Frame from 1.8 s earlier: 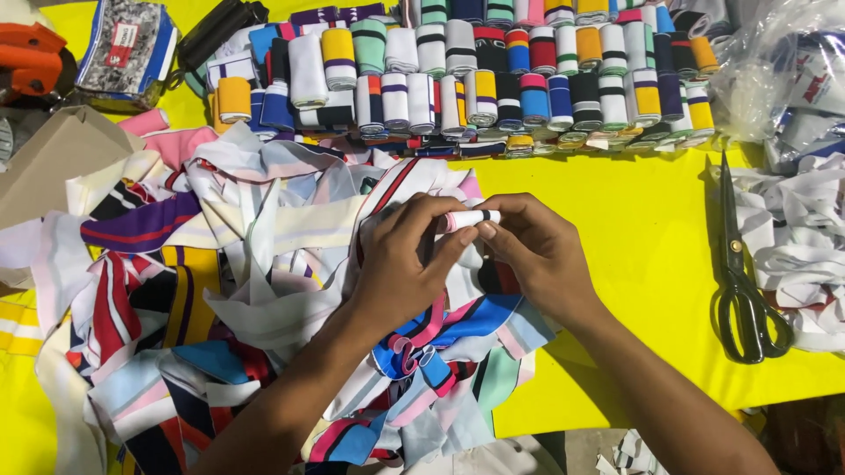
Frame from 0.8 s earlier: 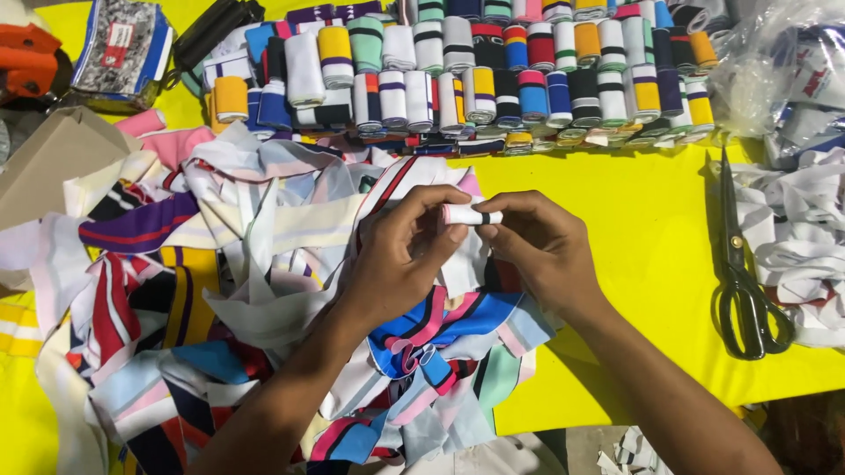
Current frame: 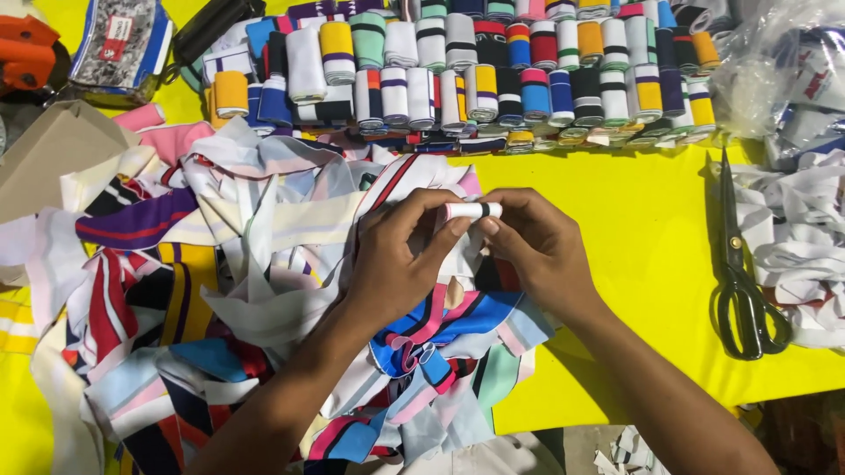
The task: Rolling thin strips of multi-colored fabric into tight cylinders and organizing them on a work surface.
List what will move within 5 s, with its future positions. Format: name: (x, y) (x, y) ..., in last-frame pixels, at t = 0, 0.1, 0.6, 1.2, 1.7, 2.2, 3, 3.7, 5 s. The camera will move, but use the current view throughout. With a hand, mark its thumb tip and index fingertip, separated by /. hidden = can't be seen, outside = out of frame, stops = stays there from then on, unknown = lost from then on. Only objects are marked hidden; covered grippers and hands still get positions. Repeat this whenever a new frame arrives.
left hand: (461, 219)/(463, 208) (465, 223)/(466, 209) (465, 222)/(462, 209) (463, 222)/(460, 210) (461, 218)/(464, 205) (462, 233)/(460, 186) (463, 218)/(467, 202) stops
right hand: (489, 224)/(479, 199) (492, 225)/(482, 200) (485, 226)/(475, 192) (495, 221)/(486, 193) (485, 231)/(477, 201) (496, 231)/(486, 204) (484, 228)/(476, 166) (490, 227)/(483, 199) (485, 230)/(478, 196)

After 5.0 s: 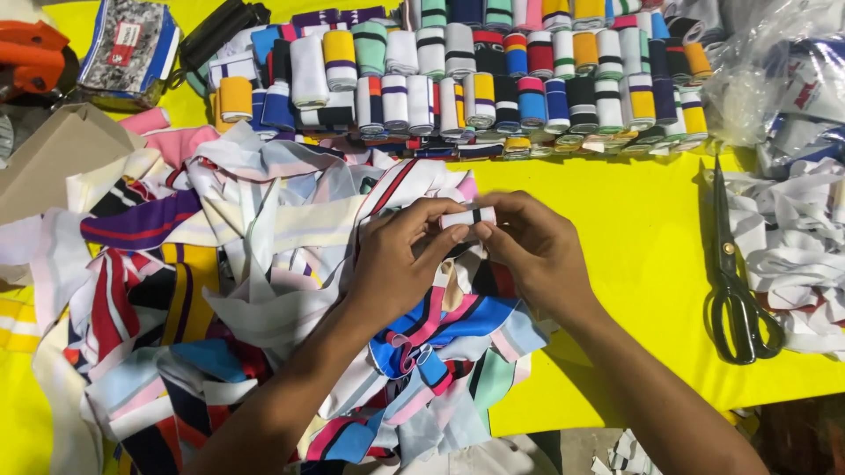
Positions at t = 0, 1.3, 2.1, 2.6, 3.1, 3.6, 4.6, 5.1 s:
white fabric roll with black stripe and pink edge: (469, 218) (485, 213) (698, 97) (685, 105) (685, 106) (692, 97) stops
beige fabric strip: hidden hidden (530, 253) (530, 253) (530, 253) (530, 253) (550, 219) (506, 201)
left hand: (459, 225)/(461, 210) (477, 236)/(474, 218) (651, 169)/(685, 116) (626, 160)/(670, 110) (610, 166)/(667, 111) (512, 291)/(516, 226) (475, 278)/(465, 273) (444, 255)/(468, 258)
right hand: (482, 232)/(475, 199) (498, 227)/(499, 178) (706, 99)/(709, 72) (697, 91)/(689, 84) (692, 95)/(684, 84) (561, 238)/(546, 235) (671, 176)/(635, 190) (633, 169)/(605, 182)

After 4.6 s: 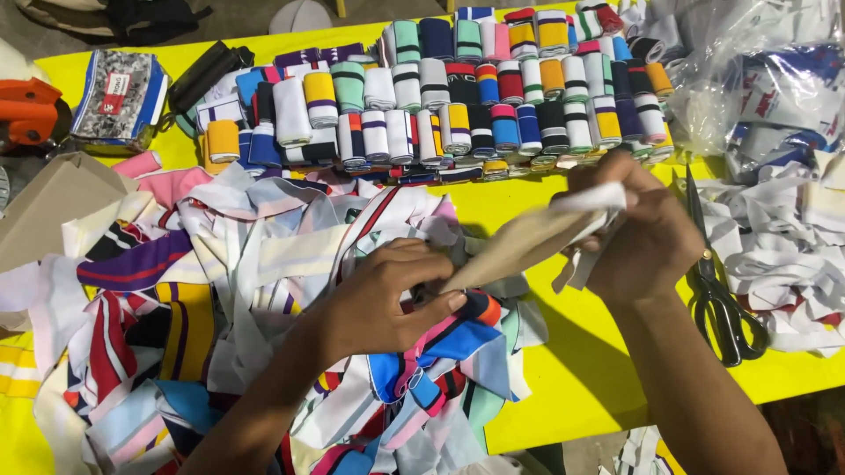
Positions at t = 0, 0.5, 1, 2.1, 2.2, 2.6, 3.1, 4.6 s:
beige fabric strip: (528, 240) (483, 228) (452, 224) (440, 235) (430, 233) (442, 232) (456, 236) (441, 232)
left hand: (462, 300)/(452, 295) (422, 287)/(449, 286) (459, 231)/(466, 170) (444, 243)/(431, 214) (433, 238)/(402, 195) (446, 249)/(458, 229) (450, 258)/(448, 186) (443, 240)/(449, 227)
right hand: (635, 198)/(603, 211) (601, 190)/(578, 203) (495, 227)/(473, 210) (452, 270)/(460, 228) (457, 275)/(458, 264) (454, 272)/(453, 250) (465, 256)/(458, 240) (469, 249)/(458, 228)

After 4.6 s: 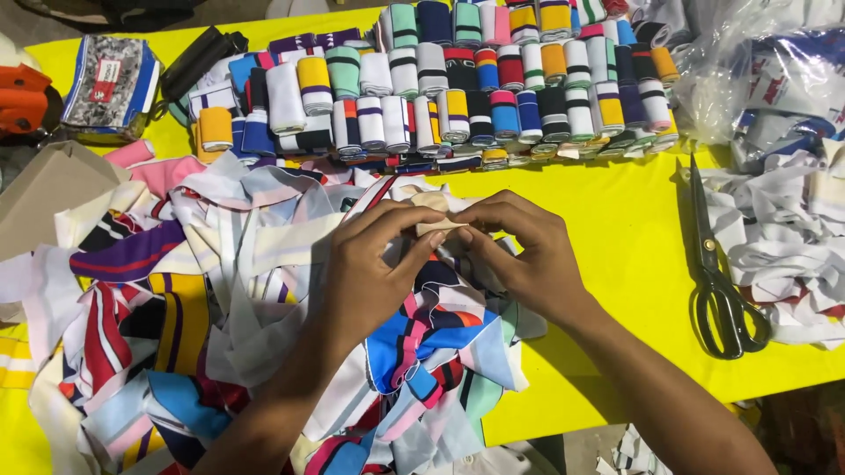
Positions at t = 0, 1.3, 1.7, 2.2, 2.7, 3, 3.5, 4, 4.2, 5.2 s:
beige fabric strip: (437, 222) (440, 230) (439, 227) (440, 232) (442, 235) (439, 231) (439, 235) (443, 235) (440, 233) (445, 243)
left hand: (438, 229)/(444, 216) (441, 238)/(444, 235) (429, 232)/(431, 224) (437, 240)/(439, 231) (438, 241)/(438, 229) (427, 237)/(435, 229) (417, 233)/(437, 234) (432, 240)/(440, 237) (431, 235)/(439, 223) (415, 240)/(437, 241)

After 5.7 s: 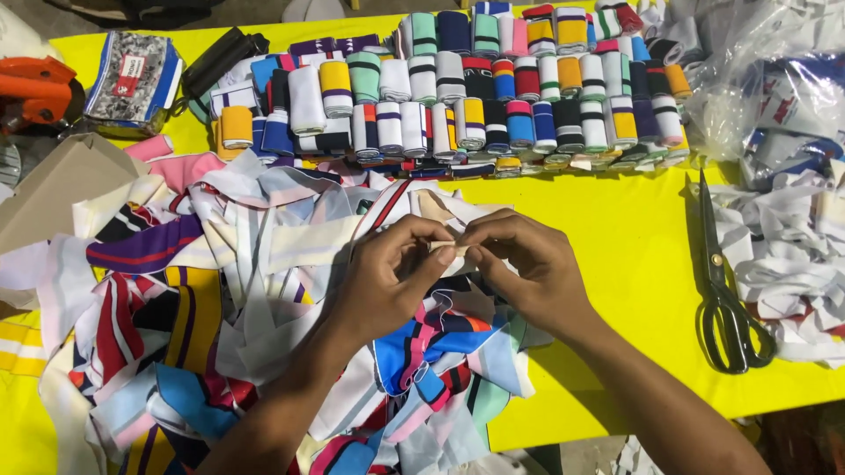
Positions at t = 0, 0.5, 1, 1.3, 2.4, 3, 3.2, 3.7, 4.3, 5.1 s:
left hand: (448, 248)/(452, 239) (444, 238)/(451, 232) (440, 250)/(454, 242) (444, 244)/(451, 226) (443, 245)/(445, 229) (450, 248)/(452, 239) (450, 248)/(456, 236) (437, 249)/(458, 247) (452, 254)/(460, 243) (445, 252)/(464, 252)
right hand: (475, 262)/(463, 239) (479, 254)/(467, 227) (488, 248)/(471, 232) (471, 254)/(463, 223) (468, 256)/(457, 220) (477, 254)/(467, 233) (477, 255)/(467, 233) (483, 253)/(473, 235) (481, 262)/(473, 244) (479, 258)/(469, 242)

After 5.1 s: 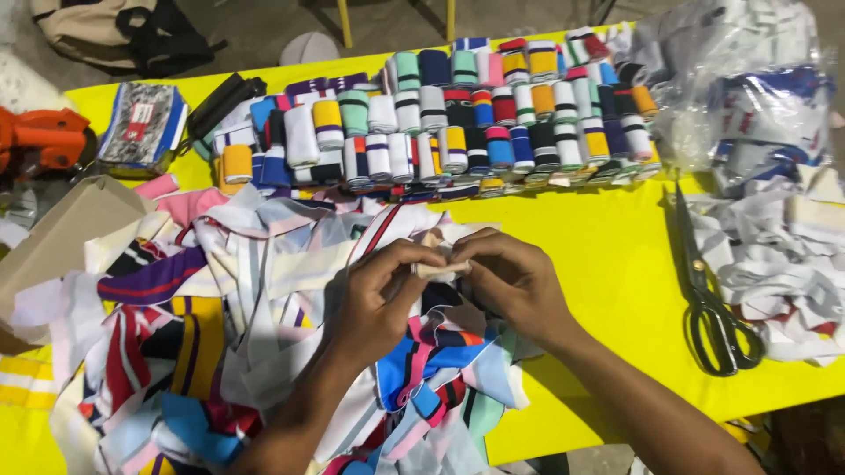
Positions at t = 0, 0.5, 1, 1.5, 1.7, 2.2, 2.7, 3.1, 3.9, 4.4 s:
left hand: (427, 267)/(445, 266) (437, 268)/(444, 257) (440, 269)/(441, 256) (433, 267)/(440, 262) (410, 270)/(438, 270) (433, 268)/(442, 252) (436, 270)/(446, 260) (424, 274)/(446, 261) (446, 286)/(438, 250) (440, 276)/(440, 265)

